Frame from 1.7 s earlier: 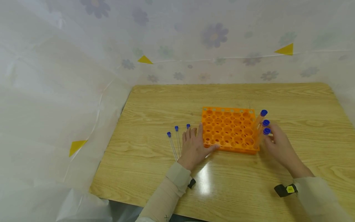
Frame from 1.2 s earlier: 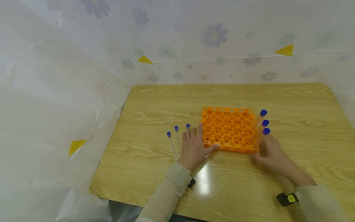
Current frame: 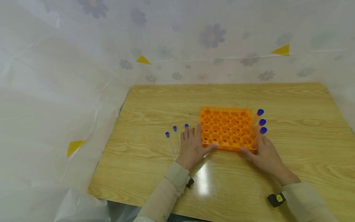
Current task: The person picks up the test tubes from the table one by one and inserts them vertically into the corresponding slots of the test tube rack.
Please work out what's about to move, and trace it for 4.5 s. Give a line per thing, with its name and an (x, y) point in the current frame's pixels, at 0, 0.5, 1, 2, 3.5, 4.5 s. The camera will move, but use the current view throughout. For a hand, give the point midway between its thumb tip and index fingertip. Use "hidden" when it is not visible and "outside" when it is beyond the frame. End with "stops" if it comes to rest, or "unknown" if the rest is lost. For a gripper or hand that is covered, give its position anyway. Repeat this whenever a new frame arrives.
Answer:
clear test tube with blue cap: (186, 139) (186, 139) (186, 139) (188, 140) (193, 127) (217, 126)
left hand: (210, 134) (206, 132) (190, 132) (189, 139) (195, 129) (221, 130)

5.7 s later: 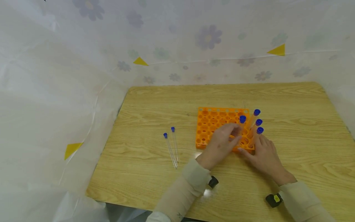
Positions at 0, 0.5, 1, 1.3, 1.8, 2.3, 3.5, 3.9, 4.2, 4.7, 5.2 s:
clear test tube with blue cap: (237, 132) (239, 135) (241, 137) stops
clear test tube with blue cap: (175, 145) (175, 145) (175, 145) (175, 145) (175, 145) (175, 145) hidden hidden (174, 143) (177, 143) (181, 139)
left hand: (244, 133) (245, 136) (245, 139) (246, 140) (246, 140) (239, 137) (180, 126) (179, 133) (177, 135) (180, 136) (182, 134)

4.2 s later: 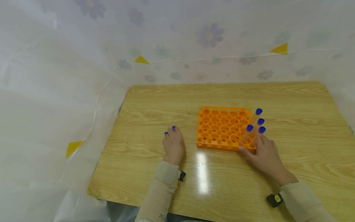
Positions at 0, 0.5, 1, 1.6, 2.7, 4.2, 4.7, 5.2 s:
clear test tube with blue cap: (176, 142) (179, 142) (182, 139) (186, 132) (202, 124) (234, 122) (239, 124) (243, 128)
left hand: (178, 134) (181, 135) (183, 133) (188, 130) (207, 126) (242, 121) (246, 122) (248, 126)

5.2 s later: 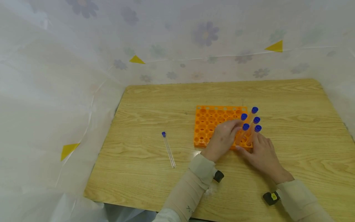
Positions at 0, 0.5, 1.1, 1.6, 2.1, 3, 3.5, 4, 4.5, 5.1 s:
left hand: (244, 125) (244, 127) (241, 126) (231, 124) (209, 125) (181, 127) (172, 133) (169, 139) (168, 141) (174, 143)

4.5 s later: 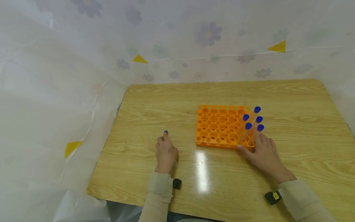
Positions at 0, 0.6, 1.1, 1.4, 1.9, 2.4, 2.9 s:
clear test tube with blue cap: (171, 148) (175, 144) (181, 142) (182, 140) (188, 133) (196, 129) (206, 124)
left hand: (170, 140) (176, 142) (183, 139) (185, 136) (192, 132) (200, 128) (211, 122)

